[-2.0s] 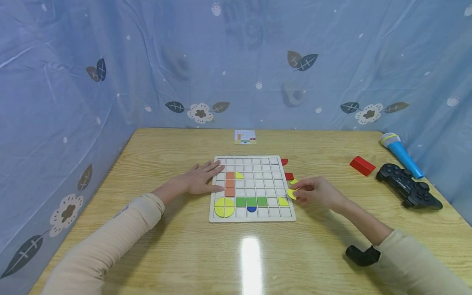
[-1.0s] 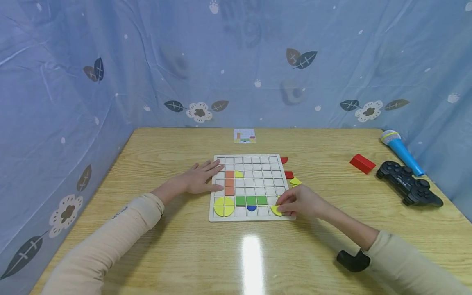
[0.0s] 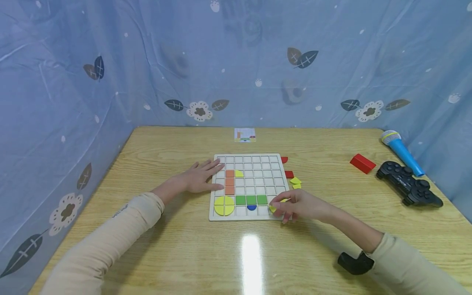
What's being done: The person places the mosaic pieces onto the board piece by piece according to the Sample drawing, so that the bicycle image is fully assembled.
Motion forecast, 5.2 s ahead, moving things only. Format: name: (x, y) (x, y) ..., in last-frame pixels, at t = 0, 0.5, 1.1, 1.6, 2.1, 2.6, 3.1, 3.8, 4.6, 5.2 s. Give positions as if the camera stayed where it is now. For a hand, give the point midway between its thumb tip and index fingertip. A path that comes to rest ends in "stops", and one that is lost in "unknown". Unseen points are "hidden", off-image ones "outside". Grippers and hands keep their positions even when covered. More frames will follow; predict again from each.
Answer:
yellow quarter-circle mosaic piece: (297, 187) (297, 187) (297, 187) (297, 187) (297, 187) (296, 186) (295, 188) (289, 203) (284, 209) (285, 209)
right hand: (275, 207) (279, 206) (304, 181) (301, 184) (298, 184) (297, 185) (297, 186) (292, 202) (287, 204) (300, 191)

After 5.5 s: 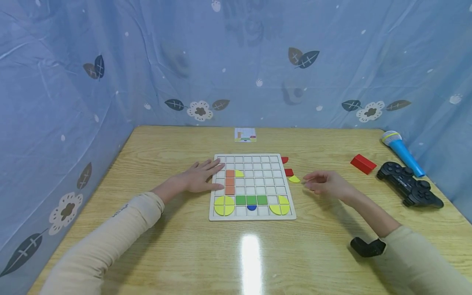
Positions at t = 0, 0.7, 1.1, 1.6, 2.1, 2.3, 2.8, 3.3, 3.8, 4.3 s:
yellow quarter-circle mosaic piece: (294, 179) (294, 179) (295, 179) (301, 176) (297, 179) (292, 182) (280, 188) (274, 198) stops
right hand: (307, 184) (297, 177) (297, 178) (300, 178) (297, 178) (294, 180) (282, 187) (276, 197) (275, 192) (271, 193)

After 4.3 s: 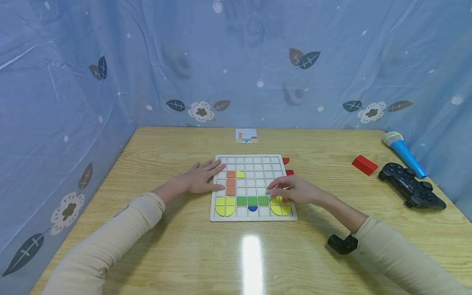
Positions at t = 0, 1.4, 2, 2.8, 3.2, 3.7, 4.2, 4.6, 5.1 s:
red quarter-circle mosaic piece: (286, 161) (286, 161) (285, 159) (285, 158) (285, 158) (287, 157) (288, 162) (284, 170) (277, 184)
right hand: (272, 194) (295, 159) (290, 155) (284, 156) (284, 156) (286, 157) (291, 162) (287, 169) (280, 182)

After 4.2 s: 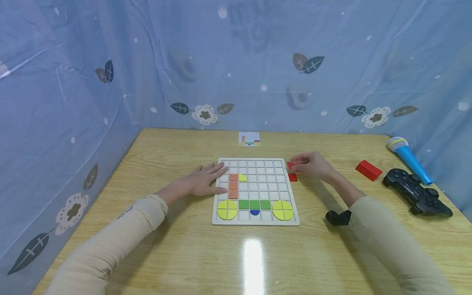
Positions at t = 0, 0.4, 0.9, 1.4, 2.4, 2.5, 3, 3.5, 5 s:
red quarter-circle mosaic piece: (291, 166) (287, 173) (279, 188) (276, 194) stops
red square mosaic piece: (293, 177) (293, 177) (293, 177) (293, 177) (293, 177) (293, 177) (293, 177) (293, 177) (302, 174)
right hand: (293, 165) (290, 173) (283, 186) (277, 191) (272, 187) (272, 188) (274, 179) (292, 167) (303, 176)

